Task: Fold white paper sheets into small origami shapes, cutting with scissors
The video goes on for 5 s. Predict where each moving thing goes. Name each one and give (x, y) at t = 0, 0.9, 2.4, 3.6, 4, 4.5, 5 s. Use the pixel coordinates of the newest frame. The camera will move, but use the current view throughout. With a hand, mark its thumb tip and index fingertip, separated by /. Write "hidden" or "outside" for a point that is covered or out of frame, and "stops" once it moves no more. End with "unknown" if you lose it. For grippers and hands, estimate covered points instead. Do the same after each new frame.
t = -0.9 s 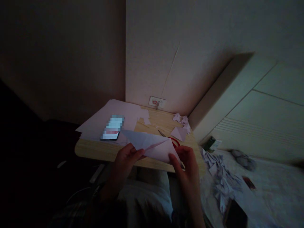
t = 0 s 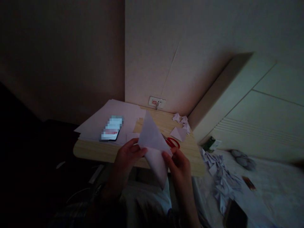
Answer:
folded white paper sheet: (154, 148) (155, 159) (155, 153) (154, 151) stops
left hand: (149, 148)/(144, 142) (153, 151)/(149, 150) (144, 144)/(141, 143) (145, 148)/(141, 148) (149, 150)/(145, 147) (152, 151)/(148, 148) (153, 151)/(148, 148)
right hand: (163, 152)/(165, 160) (156, 154)/(155, 155) (151, 161)/(150, 160) (153, 159)/(151, 160) (155, 158)/(156, 164) (154, 159)/(154, 160) (153, 159)/(152, 160)

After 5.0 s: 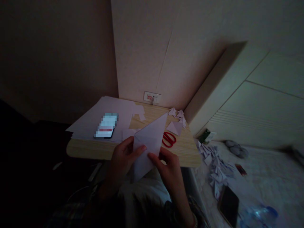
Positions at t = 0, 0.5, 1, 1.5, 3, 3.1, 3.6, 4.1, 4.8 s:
folded white paper sheet: (148, 145) (146, 145) (151, 145) (164, 142) (154, 146) (149, 137) (152, 151) (145, 161) (144, 160)
left hand: (147, 146)/(143, 143) (144, 145)/(141, 140) (148, 148)/(143, 146) (149, 152)/(143, 156) (149, 138)/(149, 143) (144, 134)/(141, 138) (151, 142)/(147, 138) (143, 135)/(140, 136) (147, 135)/(145, 128)
right hand: (148, 154)/(147, 155) (143, 160)/(143, 159) (148, 153)/(147, 155) (160, 147)/(159, 149) unknown

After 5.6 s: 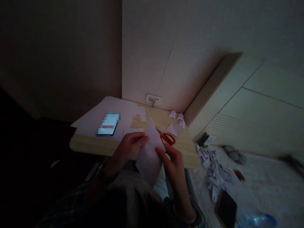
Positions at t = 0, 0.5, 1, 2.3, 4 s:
folded white paper sheet: (151, 153) (151, 150) (152, 148) (152, 149) (156, 145)
left hand: (149, 137)/(143, 144) (149, 140)/(143, 147) (146, 142)/(139, 148) (145, 144)/(141, 149) (76, 199)/(129, 179)
right hand: (156, 147)/(158, 157) (159, 143)/(159, 151) (160, 143)/(160, 152) (161, 143)/(157, 144) (164, 142)/(161, 147)

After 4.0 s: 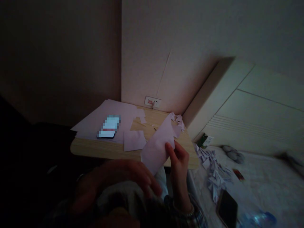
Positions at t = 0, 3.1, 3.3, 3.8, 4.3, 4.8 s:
folded white paper sheet: (158, 146) (145, 127) (145, 133) (144, 140) (146, 141) (146, 140)
right hand: (166, 143)/(163, 149) (149, 126)/(150, 132) (151, 130)/(150, 138) (150, 137)/(151, 145) (152, 134)/(149, 139) (153, 135)/(151, 139)

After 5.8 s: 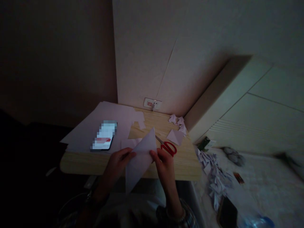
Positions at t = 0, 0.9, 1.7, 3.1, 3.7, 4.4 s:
folded white paper sheet: (141, 158) (147, 156) (147, 154) (150, 157) (148, 173) (148, 175)
left hand: (138, 153)/(134, 160) (140, 154)/(136, 158) (136, 150)/(136, 148) (139, 148)/(136, 146) (146, 153)/(141, 148) (132, 141)/(136, 143)
right hand: (151, 150)/(152, 161) (159, 149)/(157, 157) (161, 156)/(153, 155) (162, 154)/(158, 159) (153, 161)/(152, 168) (154, 163)/(152, 170)

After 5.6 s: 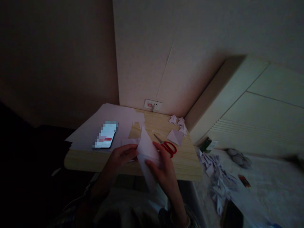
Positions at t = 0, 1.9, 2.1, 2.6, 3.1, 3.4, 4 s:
folded white paper sheet: (148, 156) (146, 161) (146, 160) (146, 164) (145, 165) (146, 164) (141, 154)
left hand: (140, 151)/(139, 149) (136, 149)/(134, 149) (138, 151)/(136, 150) (140, 152)/(137, 155) (138, 151)/(136, 152) (139, 151)/(138, 152) (134, 145)/(132, 145)
right hand: (148, 160)/(153, 144) (157, 155)/(160, 144) (155, 156)/(158, 147) (158, 154)/(161, 146) (160, 152)/(160, 149) (162, 150)/(163, 151) (153, 154)/(154, 161)

